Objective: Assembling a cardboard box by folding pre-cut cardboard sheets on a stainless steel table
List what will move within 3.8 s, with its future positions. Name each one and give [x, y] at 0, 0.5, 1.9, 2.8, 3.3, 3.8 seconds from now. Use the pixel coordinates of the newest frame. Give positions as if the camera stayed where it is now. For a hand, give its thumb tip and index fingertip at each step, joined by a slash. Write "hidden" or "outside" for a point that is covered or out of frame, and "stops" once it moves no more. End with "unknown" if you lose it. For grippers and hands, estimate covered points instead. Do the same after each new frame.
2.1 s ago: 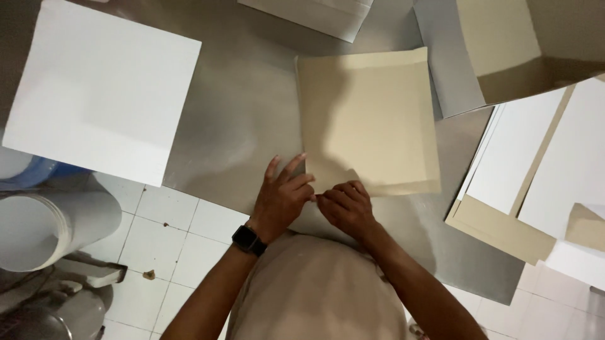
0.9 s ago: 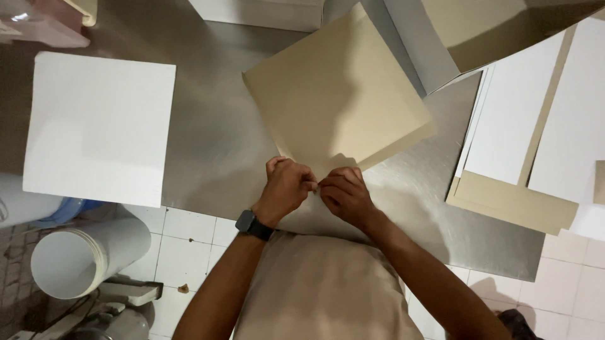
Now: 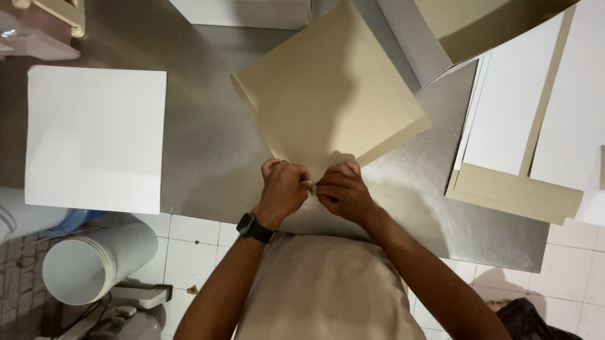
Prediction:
left hand: [309, 185]/[309, 187] [310, 185]/[310, 188] [307, 187]/[311, 188] [309, 186]/[309, 172] stops

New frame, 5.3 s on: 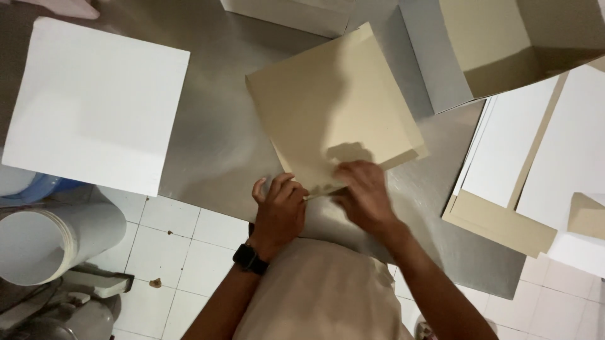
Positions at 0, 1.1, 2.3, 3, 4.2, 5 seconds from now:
square brown cardboard lid: [336, 113] [376, 165] [325, 136] [317, 136] [298, 127] [286, 139]
left hand: [304, 197]/[307, 196] [411, 168]/[397, 151] [345, 218]/[349, 219] [355, 209]/[351, 212] [352, 189]/[351, 192] [351, 189]/[349, 194]
right hand: [334, 199]/[333, 175] [590, 204]/outside [377, 213]/[372, 216] [367, 203]/[364, 203] [356, 195]/[355, 201] [352, 196]/[353, 203]

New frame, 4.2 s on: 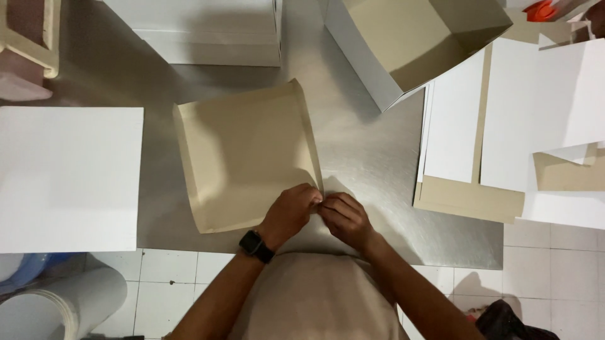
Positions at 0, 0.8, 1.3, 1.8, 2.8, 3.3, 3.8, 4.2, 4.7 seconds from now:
square brown cardboard lid: [249, 156] [238, 170] [234, 181] [226, 199] [228, 207] stops
small stapler: hidden hidden hidden [319, 191] [321, 200] [321, 204] [321, 209] [321, 213] [322, 200]
left hand: [317, 201]/[318, 204] [315, 201]/[314, 206] [315, 205]/[313, 210] [310, 199]/[310, 201] [313, 207]/[316, 207] [315, 206]/[314, 211] [313, 214]/[318, 213] stops
right hand: [317, 207]/[318, 213] [313, 208]/[317, 215] [316, 214]/[316, 219] [319, 201]/[321, 210] [322, 207]/[321, 217] [316, 211]/[320, 222] [320, 214]/[319, 221] [320, 216]/[321, 225] [319, 215]/[322, 226]

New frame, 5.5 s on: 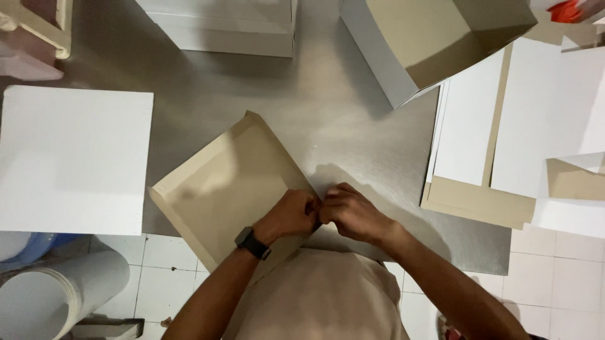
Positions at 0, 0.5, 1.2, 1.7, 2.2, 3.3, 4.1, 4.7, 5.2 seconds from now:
square brown cardboard lid: [237, 197] [236, 195] [235, 193] [236, 195] [235, 194] [233, 194] [311, 139] [286, 140] [284, 135]
small stapler: hidden hidden hidden hidden hidden [353, 195] [382, 203] [359, 198] hidden
left hand: [318, 211]/[313, 218] [313, 220]/[310, 222] [319, 216]/[318, 219] [318, 223]/[318, 223] [317, 216]/[311, 219] [318, 221]/[316, 212] [266, 217]/[272, 203] [286, 212]/[293, 206] [309, 219]/[309, 218]
right hand: [320, 213]/[328, 225] [320, 219]/[327, 229] [323, 213]/[330, 220] [326, 214]/[335, 224] [321, 217]/[326, 227] [354, 197]/[357, 203] [375, 193]/[374, 200] [364, 202]/[358, 207] [317, 200]/[311, 207]

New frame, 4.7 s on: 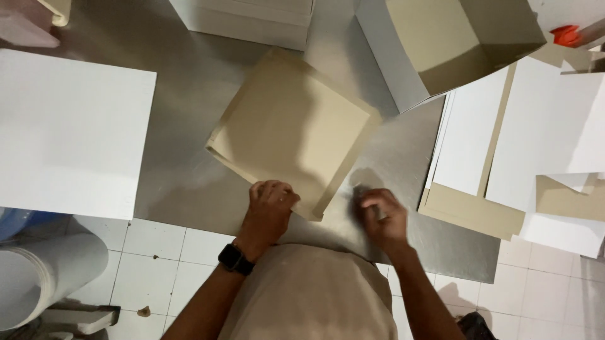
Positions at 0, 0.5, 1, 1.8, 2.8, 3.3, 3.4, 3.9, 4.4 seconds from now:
square brown cardboard lid: [294, 133] [294, 129] [296, 127] [302, 126] [302, 127] [305, 128] [306, 127] [301, 129] [303, 131]
left hand: [287, 207]/[295, 201] [311, 216]/[312, 214] [312, 213]/[307, 214] [313, 207]/[303, 207] [307, 199]/[300, 205] [308, 199]/[302, 204] [307, 199]/[301, 204] stops
right hand: [369, 202]/[363, 207] [323, 197]/[316, 203] [316, 197]/[314, 205] [317, 197]/[315, 205] [304, 203]/[308, 211] [308, 204]/[311, 215] stops

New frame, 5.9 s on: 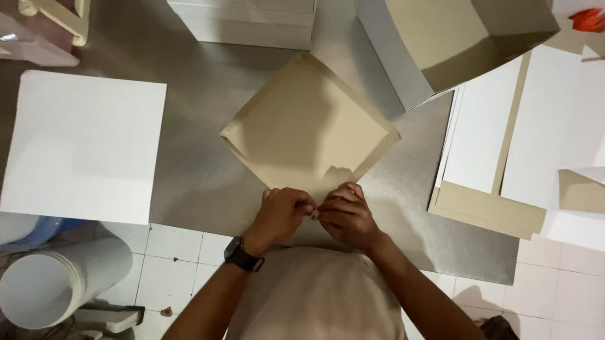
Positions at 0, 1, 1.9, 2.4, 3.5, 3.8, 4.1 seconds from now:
square brown cardboard lid: [310, 135] [310, 138] [313, 143] [315, 130] [281, 134] stops
left hand: [311, 208]/[315, 209] [309, 214]/[305, 198] [305, 218]/[304, 204] [284, 200]/[279, 202] [288, 206]/[287, 199] [328, 192]/[330, 191] [320, 194]/[323, 199]
right hand: [314, 212]/[319, 221] [313, 218]/[310, 224] [313, 219]/[318, 227] [304, 208]/[305, 214] [365, 196]/[361, 186] [354, 183]/[350, 184] [349, 180]/[348, 183]

